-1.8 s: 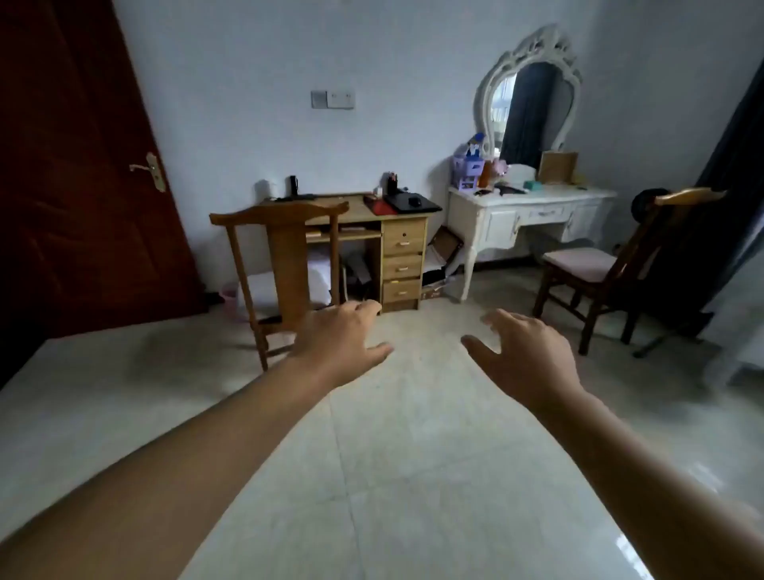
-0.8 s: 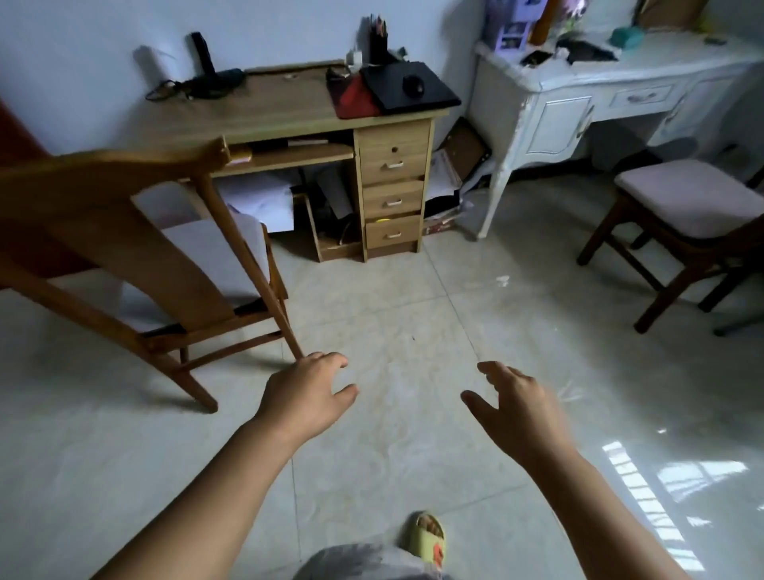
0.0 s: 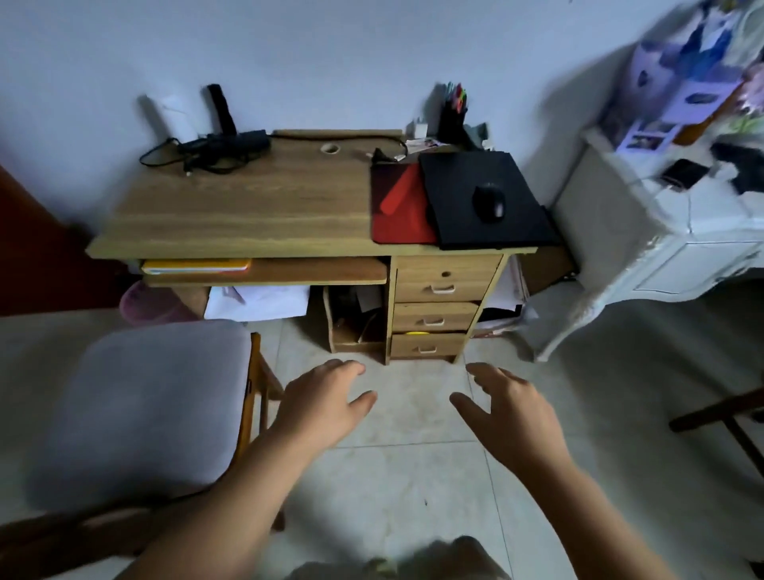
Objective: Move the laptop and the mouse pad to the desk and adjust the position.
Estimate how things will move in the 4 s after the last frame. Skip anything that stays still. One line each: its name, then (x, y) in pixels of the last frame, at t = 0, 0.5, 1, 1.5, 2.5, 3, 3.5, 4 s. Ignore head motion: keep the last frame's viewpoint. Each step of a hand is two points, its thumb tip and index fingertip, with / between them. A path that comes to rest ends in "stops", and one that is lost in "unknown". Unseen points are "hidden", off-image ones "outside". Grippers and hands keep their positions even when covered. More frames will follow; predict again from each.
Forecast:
black Lenovo laptop: (483, 200) (483, 200) (483, 200) (483, 200) (474, 202) (473, 201) (461, 185) (370, 169)
left hand: (378, 387)/(368, 360) (395, 229)/(383, 220) (374, 165)/(369, 160) (425, 167)/(425, 166) (459, 180)/(472, 152) (461, 176)/(476, 147) (442, 161)/(439, 134) (334, 166)/(308, 134)
right hand: (450, 391)/(465, 361) (444, 224)/(448, 213) (409, 161)/(418, 155) (455, 164)/(466, 161) (467, 222)/(522, 225) (469, 217)/(526, 219) (477, 203)/(535, 187) (402, 185)/(436, 143)

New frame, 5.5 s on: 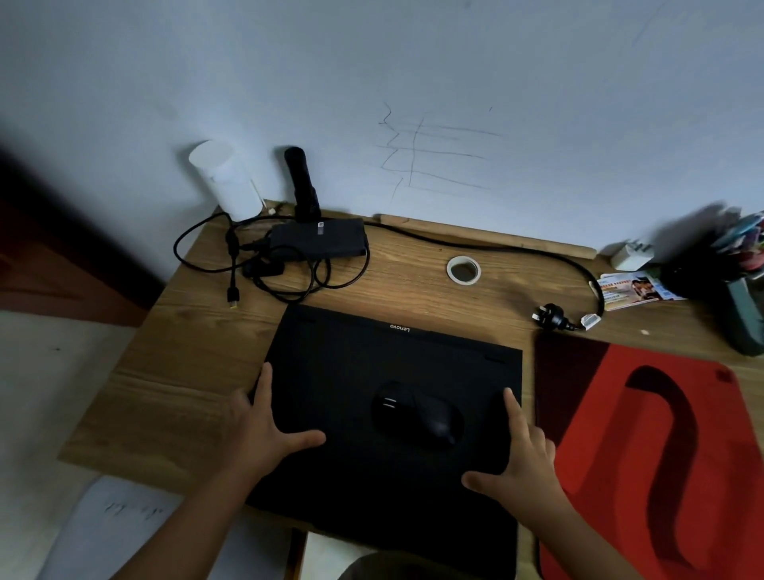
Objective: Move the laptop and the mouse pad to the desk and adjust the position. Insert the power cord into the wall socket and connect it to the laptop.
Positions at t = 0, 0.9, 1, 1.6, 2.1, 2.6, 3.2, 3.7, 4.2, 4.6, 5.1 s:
black Lenovo laptop: (388, 431) (385, 413) stops
black computer mouse: (418, 415) (418, 415) (418, 415) (543, 411) (716, 417) (713, 308) (713, 308) hidden hidden hidden hidden
black power cord with wall plug: (553, 317) (553, 317) (553, 317) (553, 317) (553, 317) (550, 317) (560, 274) (646, 105) outside outside outside
left hand: (324, 435)/(263, 360) (391, 432)/(374, 366) (392, 432)/(377, 367) (501, 417)/(504, 362) (566, 402)/(574, 359) (442, 329)/(444, 302) (467, 293)/(473, 268) (589, 120)/(642, 35) outside outside outside
right hand: (460, 477)/(511, 384) (434, 446)/(457, 375) (439, 443)/(460, 376) (513, 433)/(527, 363) (603, 441)/(649, 401) (554, 323)/(564, 303) (571, 273)/(578, 250) (678, 92)/(716, 39) outside outside outside

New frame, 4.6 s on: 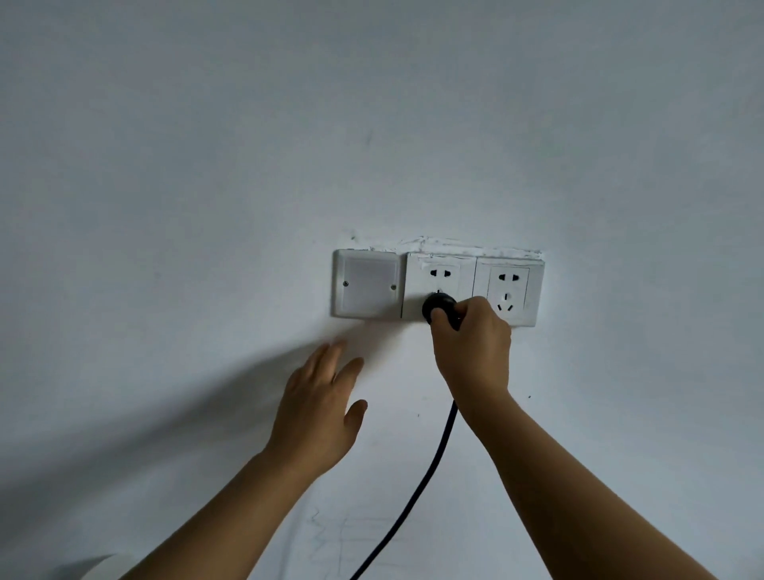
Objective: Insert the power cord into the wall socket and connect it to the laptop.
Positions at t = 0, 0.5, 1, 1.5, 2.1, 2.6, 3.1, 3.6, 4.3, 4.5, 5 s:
black power cord with wall plug: (441, 309) (447, 307) (455, 306) (454, 303) (453, 293) (425, 504) stops
left hand: (357, 409)/(355, 367) (363, 425)/(358, 379) (355, 435)/(352, 381) (363, 412)/(359, 358) (361, 413)/(360, 364) (293, 552)/(298, 501) outside outside outside outside outside
right hand: (444, 308)/(451, 323) (447, 303)/(455, 318) (447, 304)/(457, 323) (450, 310)/(457, 327) (439, 299)/(445, 304) (382, 476)/(440, 422) outside outside outside outside outside

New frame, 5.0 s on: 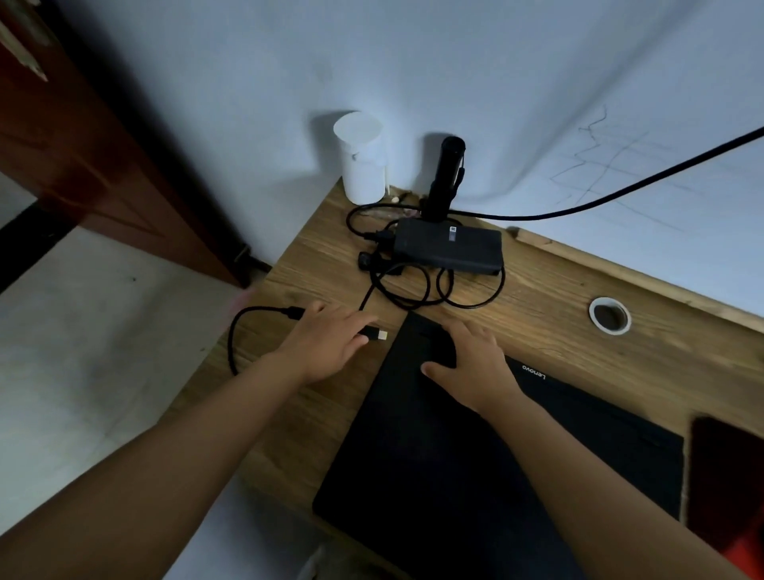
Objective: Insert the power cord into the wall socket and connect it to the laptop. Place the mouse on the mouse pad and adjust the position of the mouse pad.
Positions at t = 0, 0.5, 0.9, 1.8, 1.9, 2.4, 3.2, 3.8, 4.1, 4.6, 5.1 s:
red mouse pad: (728, 502) (728, 502) (728, 502) (728, 502) (728, 502) (728, 502) (728, 502) (728, 502) (728, 502) (728, 502) outside
left hand: (368, 332)/(378, 313) (372, 333)/(378, 316) (376, 332)/(388, 319) (373, 342)/(382, 329) (374, 344)/(382, 331) (376, 342)/(388, 330) (378, 351)/(392, 332) (503, 395)/(520, 368) (630, 496)/(641, 463) outside outside
right hand: (421, 361)/(440, 314) (385, 355)/(411, 300) (381, 360)/(410, 298) (376, 366)/(409, 299) (377, 365)/(408, 300) (376, 364)/(407, 299) (376, 361)/(410, 292) (508, 414)/(531, 370) (649, 532)/(663, 494) outside outside

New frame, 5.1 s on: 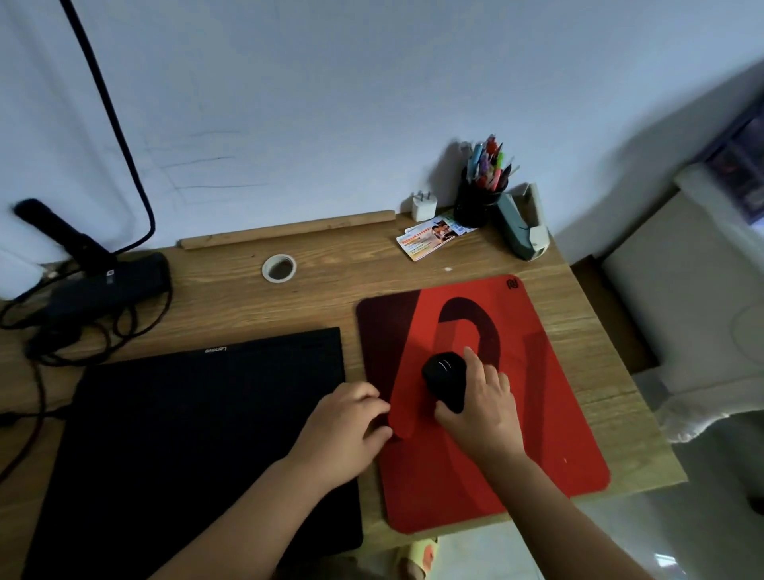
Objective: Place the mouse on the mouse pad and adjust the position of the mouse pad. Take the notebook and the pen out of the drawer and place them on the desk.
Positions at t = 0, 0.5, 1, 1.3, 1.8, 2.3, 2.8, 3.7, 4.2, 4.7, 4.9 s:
black computer mouse: (449, 381) (463, 439) stops
wooden drawer with white handle: hidden hidden hidden hidden hidden hidden (474, 497) (472, 485) (489, 541) outside outside
black pen: hidden hidden hidden hidden hidden hidden hidden hidden (465, 528) (465, 528) (472, 565)
left hand: (398, 419)/(398, 390) (413, 465)/(417, 428) (410, 505)/(414, 453) (354, 552)/(338, 466) outside/(247, 518) (290, 573)/(293, 531) outside/(460, 560) (469, 523)/(472, 510) (458, 519)/(457, 513) (473, 541)/(476, 530) (471, 560)/(476, 545)
right hand: (439, 399)/(470, 344) (474, 420)/(519, 393) (530, 436)/(585, 408) (477, 435)/(495, 389) (315, 552)/(313, 484) (358, 570)/(360, 516) (485, 559)/(491, 534) (481, 517)/(481, 499) (490, 567)/(496, 557) outside outside

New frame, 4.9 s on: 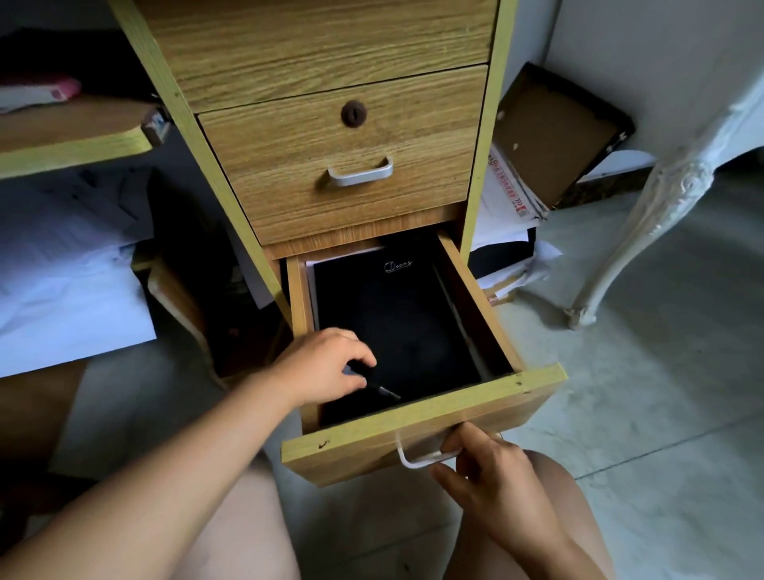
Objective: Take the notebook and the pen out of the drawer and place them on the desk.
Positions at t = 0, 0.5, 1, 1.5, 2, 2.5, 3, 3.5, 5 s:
wooden drawer with white handle: (426, 434) (434, 455) stops
black pen: (368, 383) (376, 397) (393, 337) (372, 332) (368, 328) (347, 303) (239, 147) hidden outside
black diary notebook: (392, 329) (392, 329) (392, 329) (388, 339) (383, 334) (367, 298) (367, 141) hidden outside
left hand: (369, 381)/(380, 362) (378, 395)/(384, 388) (367, 348)/(389, 328) (368, 351)/(363, 343) (370, 346)/(364, 343) (349, 324)/(350, 309) (261, 183)/(274, 166) unknown
right hand: (432, 474)/(450, 459) (444, 503)/(451, 464) (430, 352)/(438, 336) (420, 387)/(448, 322) (417, 364)/(458, 311) (417, 325)/(432, 295) (515, 196)/(492, 188) unknown

